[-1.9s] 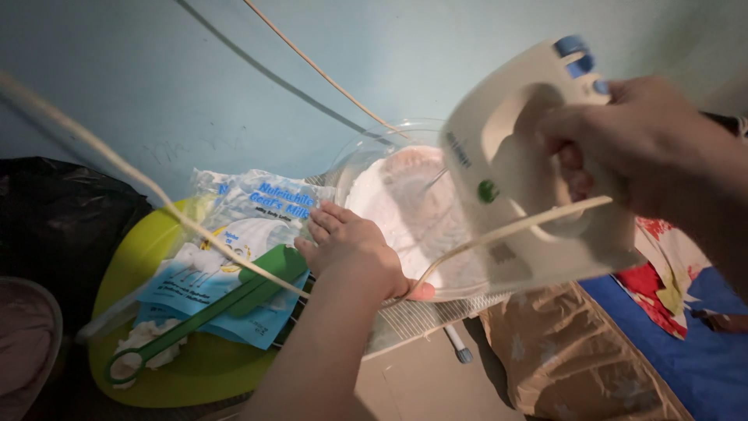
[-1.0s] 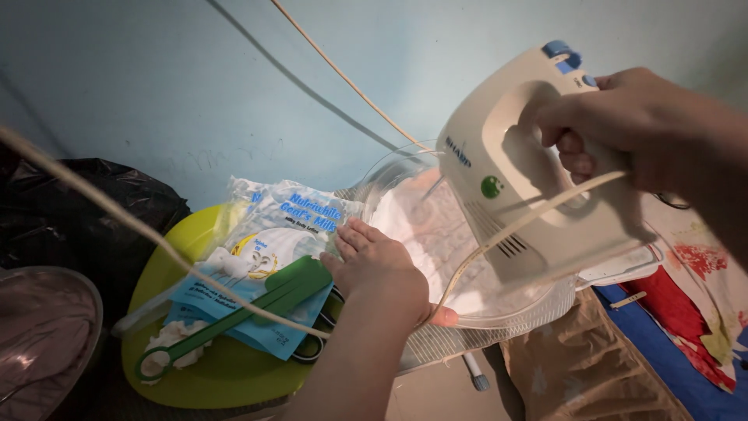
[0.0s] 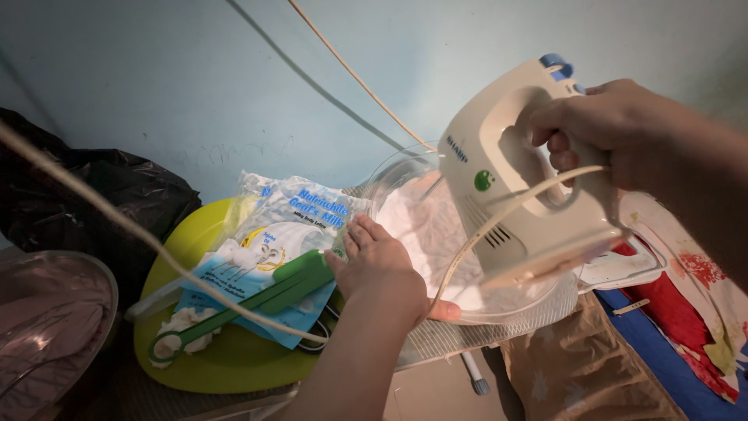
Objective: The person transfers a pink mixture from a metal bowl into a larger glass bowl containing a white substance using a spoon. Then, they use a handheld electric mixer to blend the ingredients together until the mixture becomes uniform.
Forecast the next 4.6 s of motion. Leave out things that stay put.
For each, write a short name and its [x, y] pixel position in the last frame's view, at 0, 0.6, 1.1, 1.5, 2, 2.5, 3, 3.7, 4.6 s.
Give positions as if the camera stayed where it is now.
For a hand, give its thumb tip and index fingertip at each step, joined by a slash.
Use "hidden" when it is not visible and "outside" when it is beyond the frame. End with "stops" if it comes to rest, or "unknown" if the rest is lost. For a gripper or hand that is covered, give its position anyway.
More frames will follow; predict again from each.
cream Sharp electric hand mixer: [526, 173] [519, 187] [528, 210] [606, 278] [599, 293] [617, 306] [666, 262] [628, 177] [616, 169]
large clear glass mixing bowl: [450, 234] [449, 233] [447, 232] [447, 229] [442, 226] [444, 224] [451, 230] [464, 225] [464, 223]
left hand: [460, 323]/[357, 214] [462, 314]/[354, 213] [460, 304]/[357, 214] [451, 309]/[353, 216] [439, 302]/[351, 224] [437, 293]/[347, 237] [484, 294]/[343, 250] [497, 310]/[365, 247] [505, 305]/[363, 236]
right hand: [535, 134]/[539, 141] [530, 145]/[529, 147] [537, 169]/[537, 171] [621, 233]/[639, 250] [622, 257]/[625, 271] [646, 269]/[640, 279] [695, 226]/[701, 247] [647, 137]/[659, 149] [625, 127]/[638, 141]

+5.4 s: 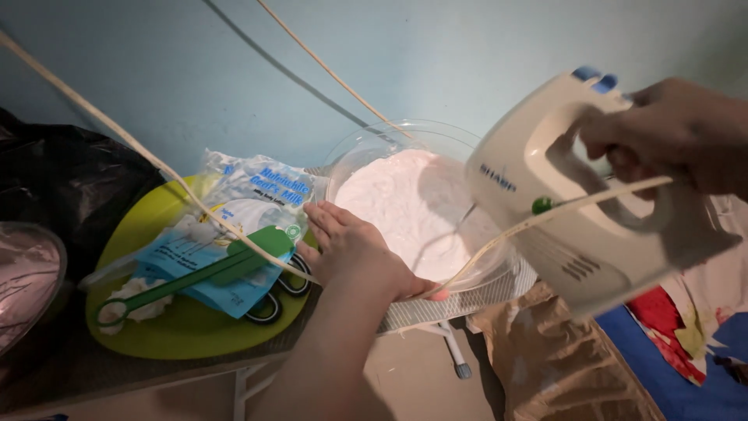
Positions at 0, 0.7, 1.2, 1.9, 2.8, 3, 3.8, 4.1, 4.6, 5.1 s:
cream Sharp electric hand mixer: [579, 193] [522, 189] [599, 186] [527, 131] [484, 142] [474, 168] [487, 201] [585, 264] [555, 279] [550, 274]
left hand: [440, 295]/[318, 205] [443, 288]/[316, 199] [415, 293]/[322, 190] [421, 300]/[326, 189] [415, 289]/[323, 187] [416, 296]/[325, 186] [411, 280]/[320, 173] [405, 283]/[318, 176] [395, 288]/[308, 189] [402, 286]/[323, 181]
right hand: [591, 145]/[605, 161] [535, 141]/[555, 160] [611, 140]/[632, 155] [537, 91]/[553, 102] [490, 101]/[491, 109] [477, 119]/[483, 132] [499, 163]/[495, 174] [609, 227]/[634, 244] [578, 248]/[589, 259] [585, 248]/[590, 269]

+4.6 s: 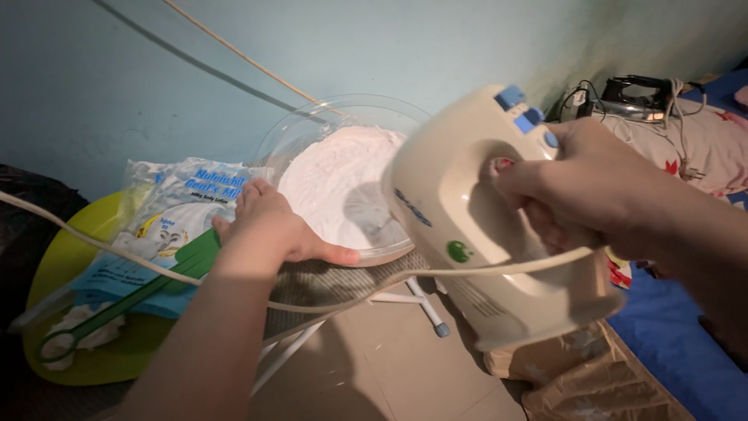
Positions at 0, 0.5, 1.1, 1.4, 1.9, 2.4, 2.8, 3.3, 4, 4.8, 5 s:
cream Sharp electric hand mixer: [493, 220] [488, 216] [448, 210] [498, 214] [527, 148] [478, 163] [483, 166] [483, 170] [484, 170] [534, 104] [535, 96]
large clear glass mixing bowl: [348, 181] [359, 175] [354, 176] [356, 179] [365, 175] [361, 180] [362, 182] [364, 183] [364, 178] [352, 185] [352, 185]
left hand: [357, 260]/[252, 181] [363, 256]/[265, 170] [365, 259]/[263, 176] [366, 261]/[264, 179] [378, 250]/[260, 187] [375, 260]/[257, 189] [371, 265]/[262, 194] [374, 264]/[262, 193] [384, 257]/[265, 190] [421, 259]/[398, 247] [446, 222]/[400, 205]
right hand: [507, 189]/[519, 196] [514, 188]/[520, 205] [464, 174]/[471, 188] [514, 183]/[535, 194] [538, 113]/[544, 100] [464, 106]/[490, 137] [470, 75]/[500, 131] [498, 53]/[491, 132] [487, 46]/[493, 116] [587, 93]/[602, 94] [583, 81]/[595, 78]

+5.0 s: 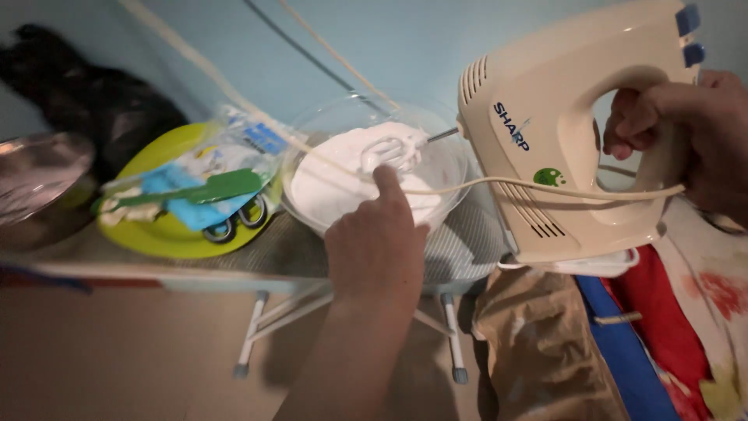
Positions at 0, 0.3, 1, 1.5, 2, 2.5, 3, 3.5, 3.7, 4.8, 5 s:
cream Sharp electric hand mixer: [570, 134] [578, 126] [568, 160] [562, 152] [524, 149] [530, 162] [532, 165] [539, 172] [537, 170] [552, 169] [547, 165]
large clear glass mixing bowl: [374, 173] [374, 173] [374, 173] [374, 173] [374, 173] [386, 170] [384, 169] [393, 171] [389, 169] stops
left hand: [422, 230]/[385, 197] [452, 178]/[446, 199] [556, 159]/[570, 185] [602, 162]/[621, 178] [526, 170]/[526, 186] [423, 194]/[434, 199] [413, 198]/[413, 206] [411, 194]/[417, 211] [412, 185]/[419, 207] [435, 184]/[354, 215] [429, 206]/[353, 232]
right hand: [633, 130]/[649, 130] [641, 120]/[648, 128] [616, 171]/[601, 162] [581, 173]/[563, 168] [554, 161]/[536, 153] [561, 167]/[544, 158] [554, 168]/[539, 158] [554, 175]/[540, 165] [561, 184]/[550, 171] [575, 196]/[598, 122] [567, 194]/[581, 123]

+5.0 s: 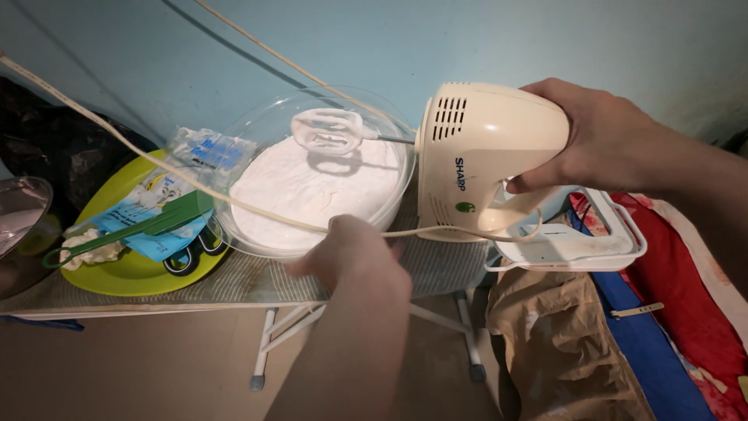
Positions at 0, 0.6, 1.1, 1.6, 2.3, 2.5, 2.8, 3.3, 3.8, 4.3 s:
cream Sharp electric hand mixer: [489, 158] [489, 151] [496, 119] [465, 127] [462, 130] [474, 126] [462, 161] [396, 236] [403, 258] [404, 262]
left hand: [348, 228]/[276, 263] [339, 227]/[265, 239] [341, 217]/[272, 252] [338, 195]/[245, 254] [309, 222]/[258, 277] [312, 199]/[247, 226] [288, 166]/[234, 184] [236, 195]/[230, 187] [273, 180]/[262, 138] [248, 188]/[224, 147]
right hand: [512, 190]/[522, 104] [512, 186]/[554, 109] [536, 150]/[525, 64] [497, 155]/[489, 69] [493, 166]/[478, 77] [506, 165]/[493, 68] [492, 205]/[503, 86] [388, 276]/[485, 178] [388, 301]/[491, 201] [387, 307]/[484, 217]

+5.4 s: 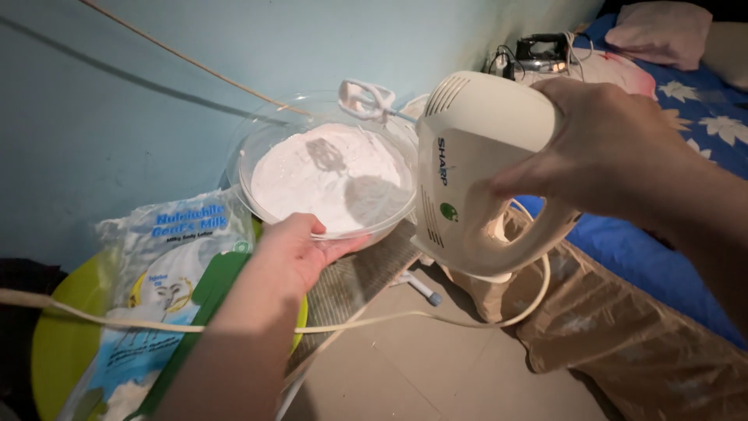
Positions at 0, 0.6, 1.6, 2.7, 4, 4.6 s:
cream Sharp electric hand mixer: [487, 173] [467, 176] [391, 211] [351, 207] [335, 219] [336, 224]
large clear glass mixing bowl: [327, 173] [335, 150] [352, 147] stops
left hand: [321, 228]/[321, 208] [339, 207]/[345, 204] [318, 232]/[334, 231] [354, 189]/[338, 207] [357, 216]/[339, 199] [358, 233]/[294, 205]
right hand: [501, 202]/[525, 116] [475, 201]/[512, 122] [378, 236]/[451, 199] [303, 233]/[393, 190] [306, 237]/[344, 207] [312, 272]/[357, 222]

